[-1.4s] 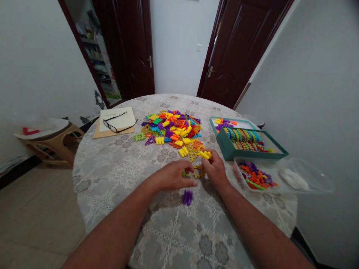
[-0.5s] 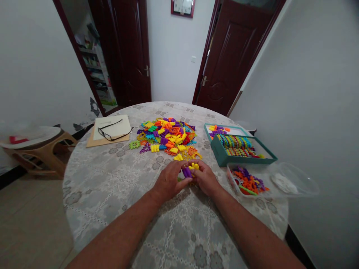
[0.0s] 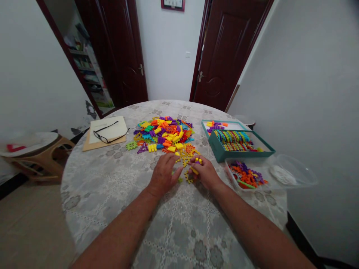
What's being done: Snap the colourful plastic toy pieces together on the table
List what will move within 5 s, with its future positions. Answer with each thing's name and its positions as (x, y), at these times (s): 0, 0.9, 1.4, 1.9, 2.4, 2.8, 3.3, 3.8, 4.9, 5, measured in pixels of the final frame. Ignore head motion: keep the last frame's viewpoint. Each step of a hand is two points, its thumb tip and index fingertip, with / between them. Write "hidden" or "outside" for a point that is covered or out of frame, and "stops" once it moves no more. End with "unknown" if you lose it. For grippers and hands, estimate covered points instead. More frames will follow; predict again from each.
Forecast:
bunch of yellow ridged toy pieces: (197, 163) (197, 164) (195, 165) (190, 167) (192, 163) (190, 164) stops
yellow ridged toy piece: (177, 159) (179, 162) (182, 165) (184, 169) (188, 163) (186, 164) (186, 165) stops
left hand: (181, 168)/(181, 158) (178, 169)/(177, 166) (188, 172)/(182, 163) (189, 176)/(187, 164) (171, 160)/(173, 149) (173, 154)/(172, 148) (174, 154)/(173, 152) (175, 155)/(174, 151) (176, 156)/(175, 154) (177, 156)/(176, 155)
right hand: (190, 164)/(191, 161) (189, 164)/(191, 163) (189, 165)/(189, 165) (187, 171)/(184, 164) (189, 166)/(188, 160) (190, 167)/(187, 161) (190, 168)/(186, 162) (189, 168)/(186, 163) stops

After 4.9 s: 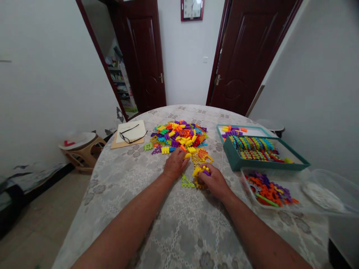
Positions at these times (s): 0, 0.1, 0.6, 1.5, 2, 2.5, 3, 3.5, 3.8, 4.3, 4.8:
bunch of yellow ridged toy pieces: (201, 171) (201, 171) (202, 167) (198, 170) (199, 170) (197, 170) (205, 161) (248, 119) hidden hidden hidden
purple ridged toy piece: (206, 173) (207, 173) (207, 169) (204, 172) (204, 173) (203, 172) (212, 166) hidden hidden hidden hidden
left hand: (188, 159)/(187, 157) (189, 160)/(188, 158) (196, 170)/(196, 169) (195, 173)/(193, 173) (193, 173)/(191, 174) (192, 173)/(189, 174) (194, 173)/(190, 174) (194, 171)/(191, 174) (193, 171)/(191, 174) (194, 171)/(191, 173) (168, 148)/(164, 139)
right hand: (199, 174)/(198, 170) (199, 174)/(199, 170) (198, 169)/(200, 165) (196, 173)/(196, 169) (196, 172)/(196, 168) (195, 173)/(195, 168) (203, 163)/(205, 159) (243, 120)/(246, 119) unknown

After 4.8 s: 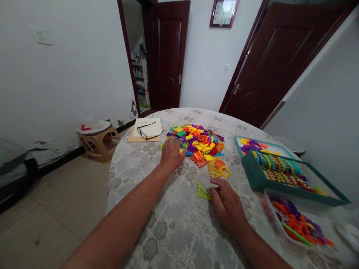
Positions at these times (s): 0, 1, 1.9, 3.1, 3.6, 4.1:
yellow ridged toy piece: (186, 156) (197, 167) (206, 180) (206, 180) (207, 183) (211, 176)
blue ridged toy piece: (189, 151) (189, 151) (189, 151) (189, 151) (218, 184) (220, 178)
orange ridged toy piece: (197, 157) (197, 157) (197, 157) (234, 179) (221, 181) (226, 183)
green square toy piece: (162, 146) hidden (195, 172) hidden hidden hidden
left hand: (186, 150)/(183, 141) (201, 180)/(201, 163) (204, 157)/(200, 146) (199, 177)/(210, 174) (205, 190)/(208, 181) (207, 177)/(209, 176)
right hand: (214, 191)/(210, 182) (216, 188)/(210, 182) (221, 184)/(216, 178) (233, 182)/(231, 175) (216, 188)/(217, 179) (222, 182)/(221, 180)

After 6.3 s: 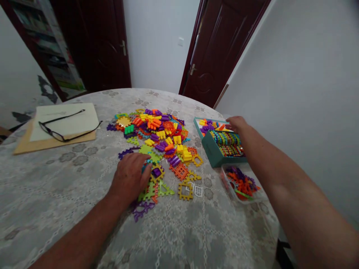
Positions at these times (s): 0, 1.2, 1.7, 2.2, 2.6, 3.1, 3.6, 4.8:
bunch of yellow ridged toy pieces: (184, 153) (182, 157) (183, 169) (184, 170) (183, 173) (174, 178) (170, 183) (189, 175)
yellow ridged toy piece: hidden (175, 162) (175, 162) (169, 184) (169, 172) (169, 177) (171, 178) hidden
left hand: (151, 165)/(150, 161) (156, 169)/(154, 168) (161, 174)/(160, 169) (167, 193)/(167, 187) (168, 183)/(166, 174) (170, 186)/(167, 179) (166, 189)/(170, 177) (153, 179)/(164, 172)

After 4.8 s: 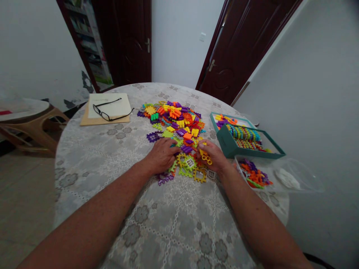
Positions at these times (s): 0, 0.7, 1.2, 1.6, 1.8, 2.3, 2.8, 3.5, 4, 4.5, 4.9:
bunch of yellow ridged toy pieces: (205, 155) (199, 158) (201, 159) (201, 158) (201, 158) (212, 154) (213, 154) (222, 140) (245, 112) (235, 119) (235, 119)
purple ridged toy piece: (187, 149) (187, 149) (185, 151) (183, 149) (185, 147) (189, 149) (191, 145) (208, 134) (239, 112) hidden hidden
left hand: (173, 156)/(182, 152) (177, 154)/(177, 151) (177, 153)/(178, 148) (180, 152)/(179, 146) (184, 152)/(182, 144) (188, 154)/(186, 148) (186, 149)/(183, 149) (174, 140)/(172, 144) (172, 142)/(171, 145) (172, 141)/(171, 146) (174, 144)/(173, 147)
right hand: (199, 145)/(200, 145) (191, 152)/(190, 149) (192, 152)/(191, 149) (191, 151)/(190, 148) (192, 150)/(191, 146) (201, 143)/(202, 144) (201, 144)/(202, 146) (207, 138)/(204, 137) (236, 110)/(239, 112) unknown

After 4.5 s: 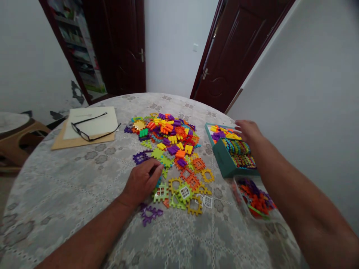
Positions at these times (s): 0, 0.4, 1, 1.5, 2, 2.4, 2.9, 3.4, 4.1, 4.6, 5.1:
purple ridged toy piece: (182, 162) (181, 163) (172, 176) (169, 178) (166, 177) (165, 169) (165, 170) (161, 170) (152, 163) (151, 162) (146, 159)
orange ridged toy piece: (180, 154) (180, 154) (180, 154) (180, 154) (180, 154) (180, 157) (172, 165) (168, 164) (163, 165) (160, 164) (156, 162)
yellow ridged toy piece: (188, 149) (188, 149) (188, 149) (188, 149) (188, 149) (188, 149) (188, 149) (189, 148) (187, 141) (180, 150) hidden
left hand: (161, 166)/(161, 170) (164, 170)/(164, 172) (171, 180)/(174, 174) (171, 183)/(175, 173) (167, 181)/(167, 175) (167, 173)/(166, 171) (169, 173)/(172, 169) (167, 171)/(170, 162) (162, 163)/(163, 159) (160, 161)/(161, 156) (155, 157)/(155, 153)

